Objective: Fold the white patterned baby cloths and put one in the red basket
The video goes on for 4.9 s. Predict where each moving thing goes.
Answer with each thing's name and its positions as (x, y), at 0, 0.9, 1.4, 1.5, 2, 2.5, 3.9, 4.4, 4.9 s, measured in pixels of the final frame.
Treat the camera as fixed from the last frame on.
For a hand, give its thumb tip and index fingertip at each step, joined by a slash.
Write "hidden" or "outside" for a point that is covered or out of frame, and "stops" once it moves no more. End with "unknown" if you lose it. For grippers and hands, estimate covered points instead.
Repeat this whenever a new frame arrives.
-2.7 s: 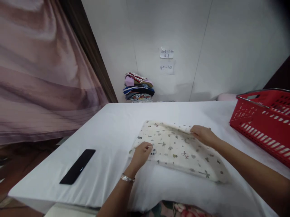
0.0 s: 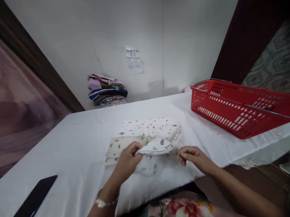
white patterned baby cloth: (145, 143) (142, 152) (140, 140) (136, 126) (138, 95) (145, 123) stops
left hand: (142, 153)/(142, 152) (121, 188)/(124, 183) (106, 138)/(108, 140) (99, 111)/(101, 112) (79, 89)/(77, 86) (144, 145)/(146, 145) (154, 126)/(149, 133) (170, 144)/(171, 146) (169, 146)/(171, 147)
right hand: (181, 154)/(179, 157) (157, 119)/(162, 116) (168, 109)/(169, 110) (170, 100)/(171, 100) (184, 92)/(185, 89) (171, 147)/(167, 141) (174, 145)/(175, 143) (174, 143)/(177, 142) (174, 139)/(177, 139)

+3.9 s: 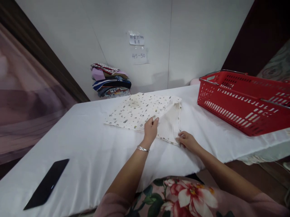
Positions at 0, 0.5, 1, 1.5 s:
left hand: (158, 118)/(153, 126) (173, 137)/(174, 139) (172, 139)/(174, 140) (173, 141)/(175, 139)
right hand: (177, 138)/(178, 136) (178, 136)/(180, 136) (178, 133)/(180, 133) (179, 130)/(182, 134)

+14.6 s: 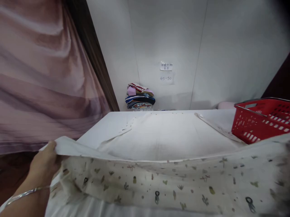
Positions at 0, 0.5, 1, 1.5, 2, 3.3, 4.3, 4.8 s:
white patterned baby cloth: hidden (173, 144) (168, 138) (166, 137) (171, 136) (163, 152) (155, 156) (158, 152)

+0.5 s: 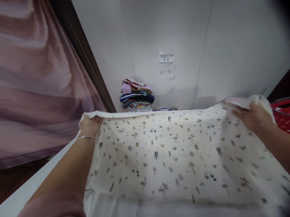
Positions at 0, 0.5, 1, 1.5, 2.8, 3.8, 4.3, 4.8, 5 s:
white patterned baby cloth: (177, 157) (170, 149) (168, 149) (174, 150) (164, 166) (154, 175) (157, 181) (159, 179) (158, 178)
left hand: (87, 114)/(96, 113) (136, 125)/(135, 122) (134, 171)/(143, 161) (126, 162)/(130, 163) (193, 189)/(198, 191) (184, 188)/(171, 164) (179, 178)/(180, 179) (177, 187)/(176, 185) (177, 187)/(177, 186)

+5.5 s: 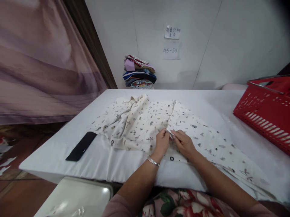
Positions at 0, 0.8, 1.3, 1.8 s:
left hand: (170, 131)/(171, 133) (172, 132)/(171, 136) (171, 132)/(172, 135) (180, 136)/(181, 130)
right hand: (175, 137)/(169, 131) (174, 139)/(169, 136) (174, 138)/(170, 131) (181, 137)/(178, 137)

